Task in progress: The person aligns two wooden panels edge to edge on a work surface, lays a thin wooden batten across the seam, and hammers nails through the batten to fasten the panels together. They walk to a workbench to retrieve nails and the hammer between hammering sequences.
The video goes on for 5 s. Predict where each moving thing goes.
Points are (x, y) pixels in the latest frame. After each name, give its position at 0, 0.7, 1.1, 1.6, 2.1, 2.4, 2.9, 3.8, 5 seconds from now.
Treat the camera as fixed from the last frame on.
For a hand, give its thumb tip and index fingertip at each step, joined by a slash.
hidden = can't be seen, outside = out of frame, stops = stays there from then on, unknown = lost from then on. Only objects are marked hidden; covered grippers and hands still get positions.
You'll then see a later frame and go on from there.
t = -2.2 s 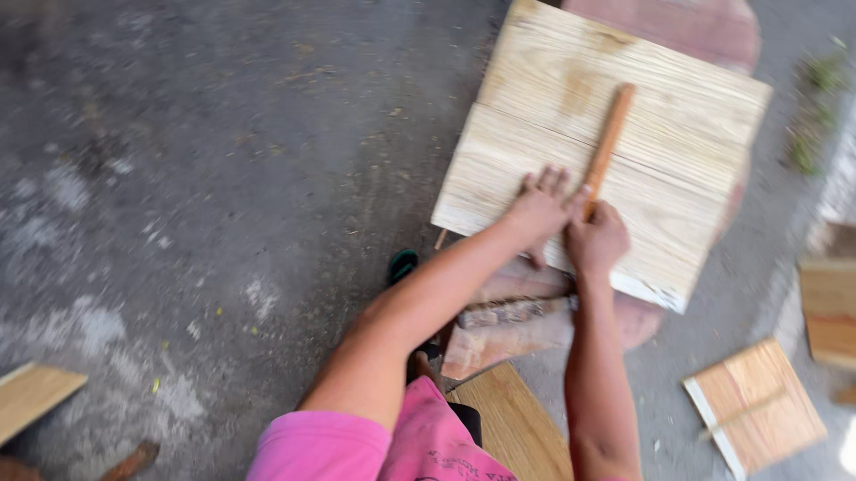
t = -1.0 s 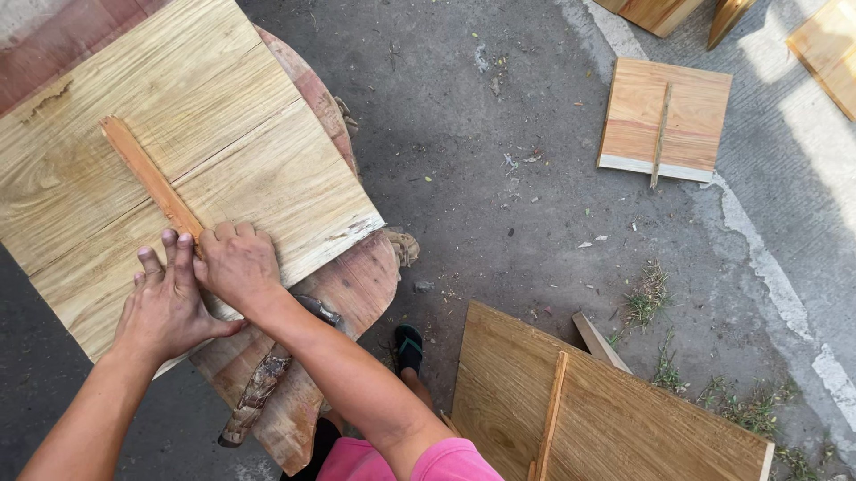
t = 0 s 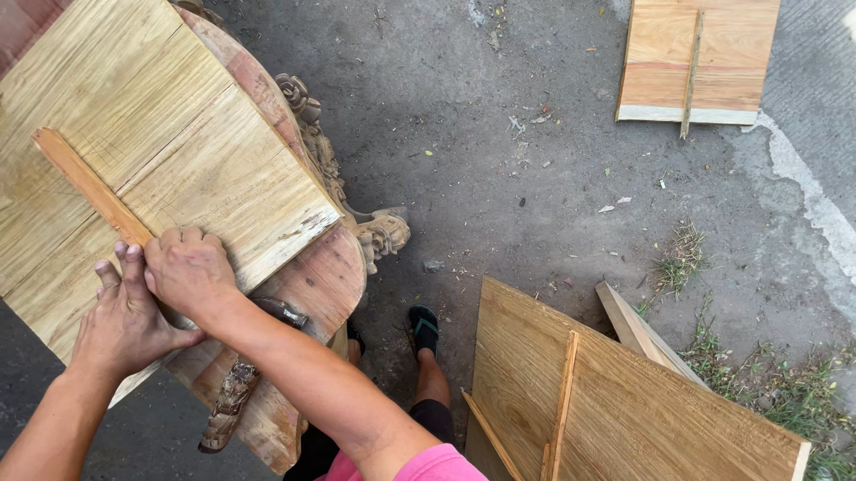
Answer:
pale two-board wooden panel: (127, 187) (137, 199) (146, 190) (161, 193) (165, 196) (169, 195) (176, 196) (197, 209) (193, 208)
thin orange wooden batten: (94, 190) (124, 185) (139, 175) (155, 176) (162, 182) (158, 179) (165, 185) (192, 196) (184, 193)
left hand: (207, 336)/(126, 246) (247, 318)/(169, 233) (268, 299)/(180, 220) (274, 301)/(185, 219) (276, 301)/(185, 212) (274, 303)/(193, 209) (266, 281)/(191, 218) (268, 252)/(159, 191) (285, 297)/(195, 253)
right hand: (142, 264)/(159, 250) (181, 253)/(202, 239) (204, 239)/(220, 228) (213, 237)/(233, 227) (215, 236)/(234, 227) (215, 233)/(237, 227) (209, 238)/(238, 232) (219, 238)/(249, 233) (221, 233)/(257, 229)

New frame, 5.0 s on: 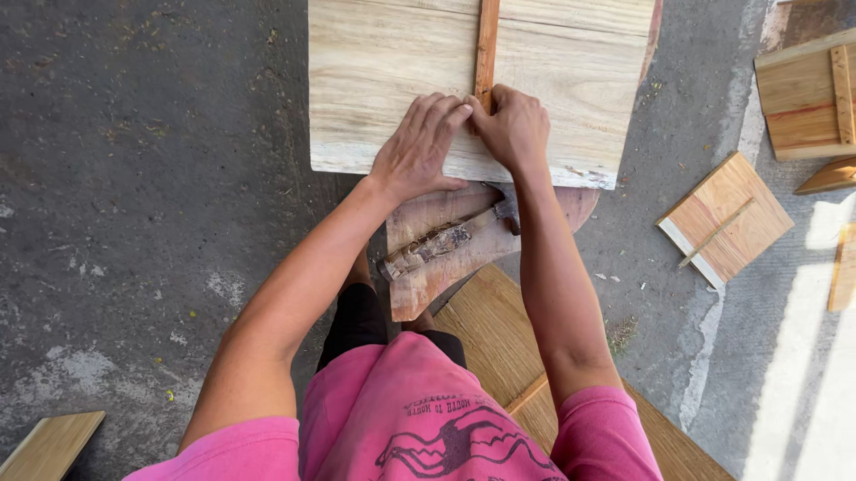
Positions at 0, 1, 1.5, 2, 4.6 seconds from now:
pale two-board wooden panel: (479, 64) (481, 74) (479, 80) (483, 39) (480, 60)
thin orange wooden batten: (487, 47) (490, 58) (488, 64) (488, 39) (491, 57)
left hand: (464, 188)/(468, 107) (470, 190)/(489, 134) (476, 191)/(480, 128) (483, 191)/(490, 119) (489, 197)/(498, 131)
right hand: (469, 100)/(495, 121) (473, 101)/(497, 128) (471, 101)/(495, 129) (476, 25)/(513, 51) outside

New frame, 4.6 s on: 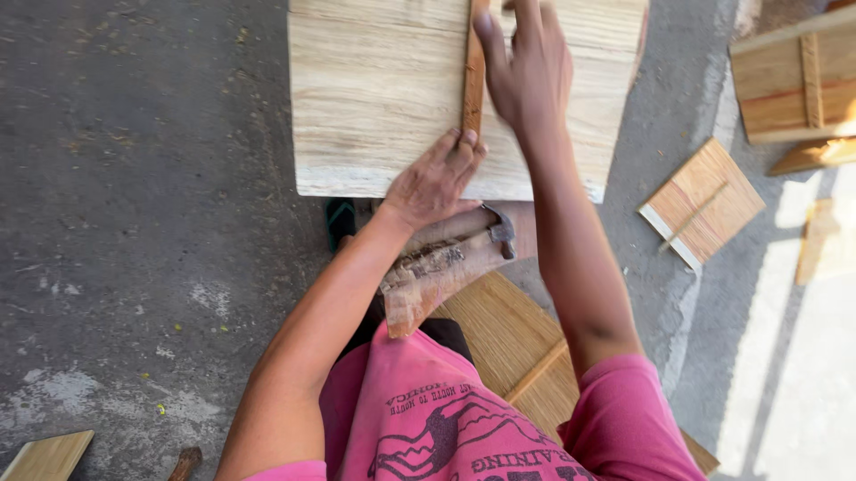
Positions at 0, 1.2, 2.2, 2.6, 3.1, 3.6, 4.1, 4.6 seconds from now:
claw hammer with wooden handle: (452, 250) (530, 167) (503, 157) (535, 157) (549, 349) (389, 420) (413, 404) (585, 156)
pale two-board wooden panel: (463, 69) (461, 87) (465, 91) (464, 72) (462, 29) (473, 24) (484, 34) (489, 11)
thin orange wooden batten: (473, 67) (471, 76) (467, 76) (470, 66) (478, 31) (487, 31) (486, 52) (486, 52)
left hand: (476, 207)/(483, 142) (473, 200)/(479, 140) (470, 199)/(476, 140) (473, 202)/(478, 142) (477, 197)/(485, 137) (470, 183)/(484, 113) (365, 165)/(378, 107) (363, 187)/(398, 142)
right hand: (479, 11)/(505, 3) (513, 226)/(533, 209) (504, 206)/(532, 194) (503, 206)/(536, 185) (519, 355)/(526, 362) (396, 405)/(392, 422) (387, 401)/(384, 411) (544, 171)/(581, 193)

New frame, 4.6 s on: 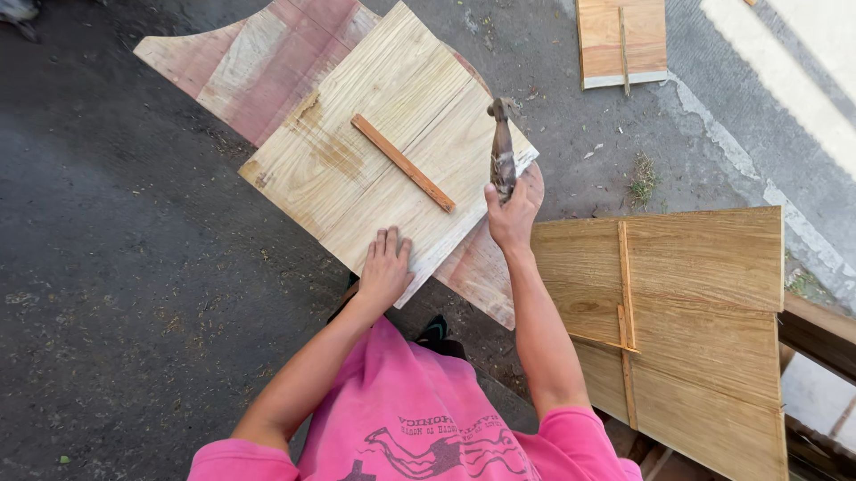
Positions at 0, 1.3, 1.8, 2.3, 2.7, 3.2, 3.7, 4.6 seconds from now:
claw hammer with wooden handle: (502, 154) (502, 435) (367, 480) outside outside outside outside outside
pale two-board wooden panel: (392, 154) (412, 155) (436, 217) (436, 217) hidden hidden hidden hidden
left hand: (414, 276)/(406, 238) (396, 269)/(406, 240) (448, 343)/(449, 335) (471, 418)/(477, 412) outside outside outside outside
right hand: (490, 184)/(519, 172) (483, 427)/(491, 445) outside outside outside outside outside outside

